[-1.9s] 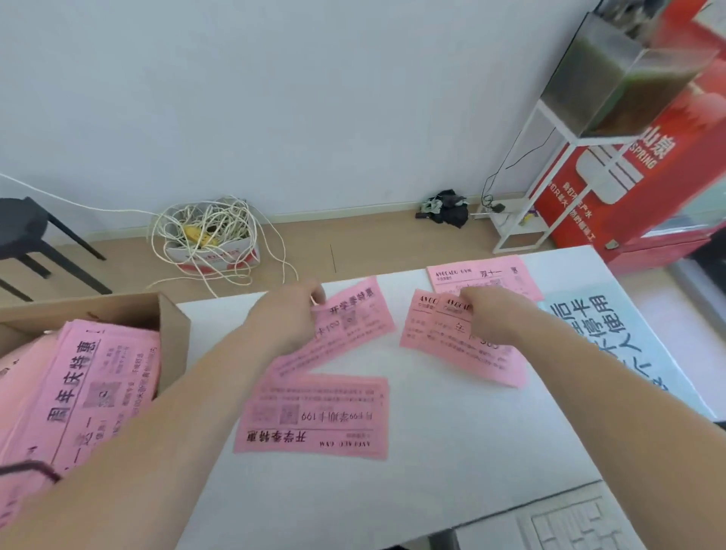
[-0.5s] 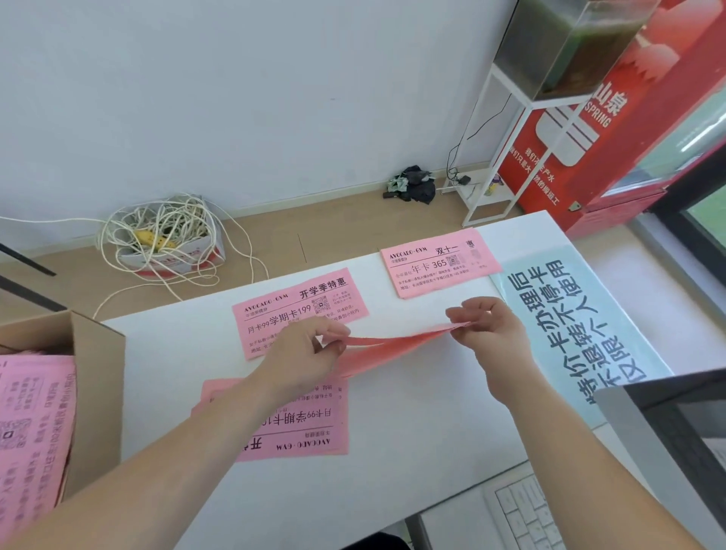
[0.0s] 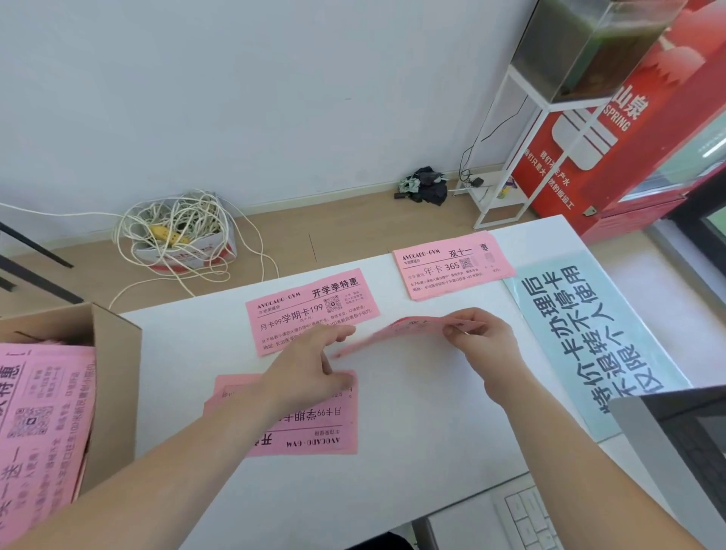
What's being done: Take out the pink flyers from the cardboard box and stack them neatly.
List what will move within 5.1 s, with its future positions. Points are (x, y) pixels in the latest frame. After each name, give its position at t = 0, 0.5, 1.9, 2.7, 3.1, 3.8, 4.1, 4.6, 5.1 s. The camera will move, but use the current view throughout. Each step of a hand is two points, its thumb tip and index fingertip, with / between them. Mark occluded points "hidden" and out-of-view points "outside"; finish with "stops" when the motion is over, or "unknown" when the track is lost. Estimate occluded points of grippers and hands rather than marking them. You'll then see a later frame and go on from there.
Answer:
pink Double Eleven flyers: (406, 331) (414, 303) (446, 262) stops
pink back-to-school flyer: (312, 310) (312, 310) (312, 310) (326, 307) (385, 340) (475, 319) (472, 317) (463, 323) (463, 323)
pink back-to-school flyer: (295, 420) (295, 420) (295, 420) (295, 420) (295, 420) (295, 420) (295, 420) (283, 418) (272, 428)
left hand: (348, 373)/(358, 331) (361, 312)/(362, 315) (433, 296)/(411, 264) (311, 337)/(302, 296) (356, 344)/(359, 302) (415, 358)/(422, 324) (377, 356)/(385, 330) (235, 439)/(247, 368) (202, 390)/(222, 388)
right hand: (449, 330)/(445, 322) (468, 298)/(461, 294) (467, 292)/(479, 236) (345, 301)/(347, 261) (429, 305)/(428, 286) (439, 347)/(458, 314) (431, 338)/(451, 304) (306, 430)/(324, 361) (274, 434)/(305, 358)

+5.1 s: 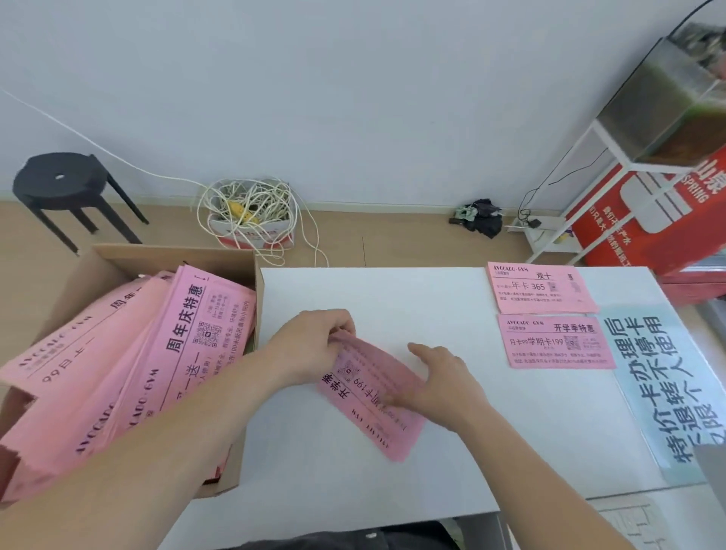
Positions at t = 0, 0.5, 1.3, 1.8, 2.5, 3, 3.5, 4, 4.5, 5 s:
pink back-to-school flyer: (371, 394) (413, 328) (431, 359) (446, 362) (449, 382) (466, 399) (463, 404) (460, 407) (468, 411) (463, 406)
pink Double Eleven flyers: hidden hidden (393, 383) (385, 377) (386, 400) (372, 385) (379, 387) (378, 389) (391, 392) (377, 383)
left hand: (329, 343)/(349, 345) (366, 346)/(372, 344) (353, 355)/(362, 355) (356, 340)/(341, 356) (360, 375)/(353, 389) (420, 440)/(412, 445) (382, 407)/(383, 411) (416, 439)/(396, 411) (376, 396)/(376, 419) (415, 395)/(406, 382)
right hand: (383, 397)/(408, 339) (436, 320)/(430, 311) (465, 375)/(461, 373) (475, 375)/(476, 366) (475, 394)/(497, 365) (419, 429)/(419, 395) (429, 416)/(436, 437) (419, 416)/(440, 432) (465, 408)/(460, 405) (454, 411)/(451, 411)

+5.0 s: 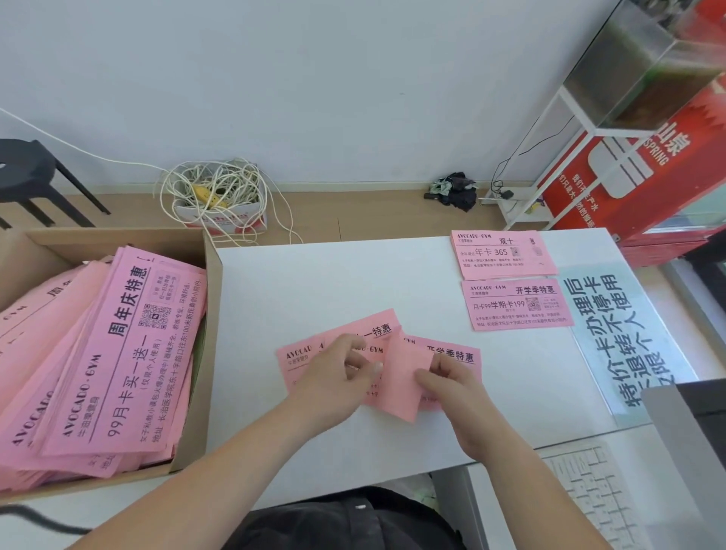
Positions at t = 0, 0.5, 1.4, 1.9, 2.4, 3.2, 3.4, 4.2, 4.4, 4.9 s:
pink back-to-school flyer: (425, 372) (434, 365) (425, 362) (436, 350) (518, 303) stops
pink Double Eleven flyers: (346, 357) (349, 364) (364, 369) (364, 369) (364, 369) (364, 369) (364, 369) (366, 368) (368, 369) (368, 359)
left hand: (376, 363)/(368, 352) (371, 354)/(385, 365) (373, 350)/(389, 350) (391, 341)/(406, 344) (472, 297)/(464, 307) (486, 312)/(481, 294) (483, 315)/(481, 291) (325, 386)/(332, 349) (339, 380)/(331, 347) (347, 363)/(343, 338)
right hand: (416, 377)/(412, 377) (404, 371)/(412, 351) (386, 381)/(391, 379) (470, 361)/(471, 343) (568, 316)/(564, 316) (552, 308)/(564, 301) (545, 308)/(565, 304) (384, 378)/(402, 336) (382, 379)/(406, 341) (369, 367)/(390, 342)

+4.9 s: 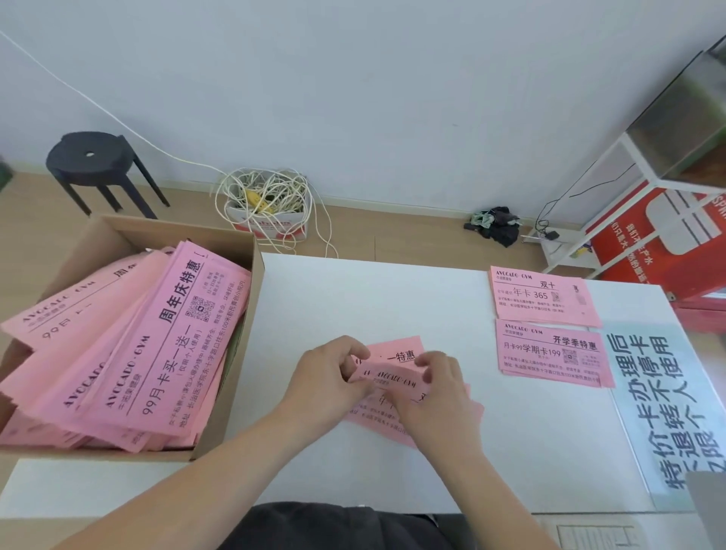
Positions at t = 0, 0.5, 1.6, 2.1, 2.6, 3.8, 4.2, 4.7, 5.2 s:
pink Double Eleven flyers: (389, 383) (389, 395) (387, 389) (381, 389) (386, 392) (402, 358) (403, 346) (407, 332) (458, 300)
left hand: (369, 383)/(369, 358) (355, 378)/(360, 381) (381, 415)/(388, 400) (373, 428)/(394, 398) (329, 363)/(311, 349) (350, 354)/(355, 341) (350, 348)/(360, 332) (357, 329)/(363, 315) (401, 293)/(404, 292)
right hand: (390, 392)/(414, 370) (404, 391)/(395, 397) (413, 401)/(398, 401) (378, 371)/(372, 414) (360, 383)/(351, 409) (454, 380)/(460, 353) (451, 366)/(448, 343) (461, 350)/(454, 343) (519, 309)/(510, 303)

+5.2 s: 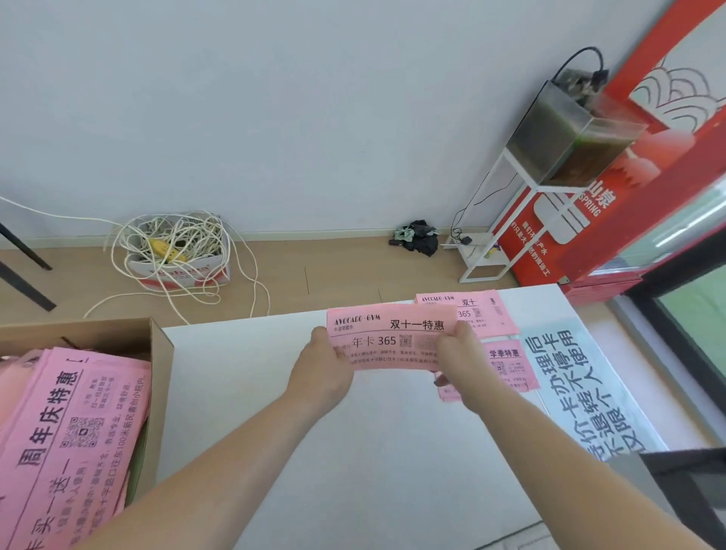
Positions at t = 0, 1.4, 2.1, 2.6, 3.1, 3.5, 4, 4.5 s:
pink Double Eleven flyers: (392, 337) (459, 327) (460, 327) (458, 324) (463, 308) stops
bunch of pink anniversary flyers: (66, 454) (66, 454) (66, 454) (66, 454) (66, 454) (66, 454) (48, 508) (81, 501)
left hand: (334, 348)/(337, 345) (451, 331)/(438, 316) (430, 307)/(432, 296) (425, 299)/(427, 290) (341, 294)/(349, 266) outside outside outside
right hand: (449, 341)/(440, 336) (504, 324)/(501, 297) (479, 336)/(488, 292) (481, 330)/(494, 290) (326, 306)/(306, 297) (107, 399)/(100, 392) (58, 488)/outside (91, 484)/(46, 447)

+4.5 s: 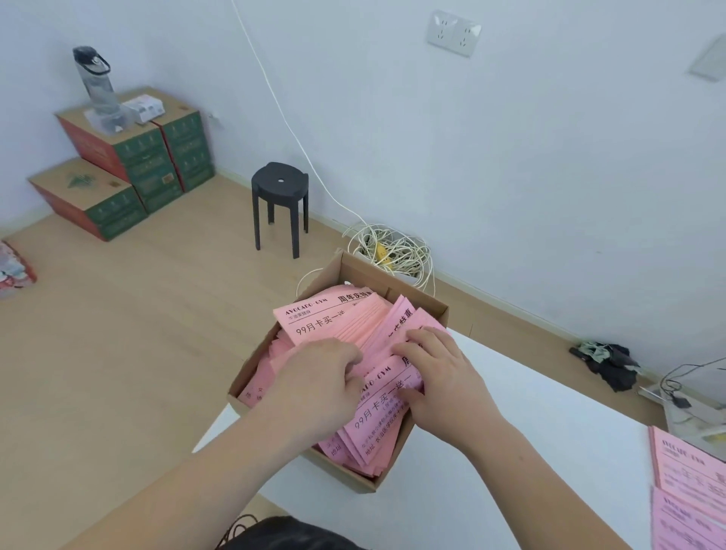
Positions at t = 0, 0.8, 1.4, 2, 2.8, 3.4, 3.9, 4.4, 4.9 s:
bunch of pink anniversary flyers: (383, 397) (387, 411) (398, 411) (406, 415) (537, 447) (548, 493) (548, 484) (546, 465) (546, 472)
left hand: (356, 369)/(358, 363) (338, 395)/(357, 377) (316, 395)/(339, 385) (336, 452)/(377, 447) (511, 445)/(557, 445) (522, 485)/(531, 479) (509, 468)/(524, 453) (487, 449)/(518, 433) (535, 423)/(530, 429)
right hand: (401, 391)/(391, 351) (410, 391)/(392, 356) (417, 390)/(415, 378) (429, 392)/(419, 393) (564, 450)/(577, 444) (622, 548)/(639, 533) (604, 529)/(615, 511) (619, 515)/(618, 502) (623, 474)/(611, 492)

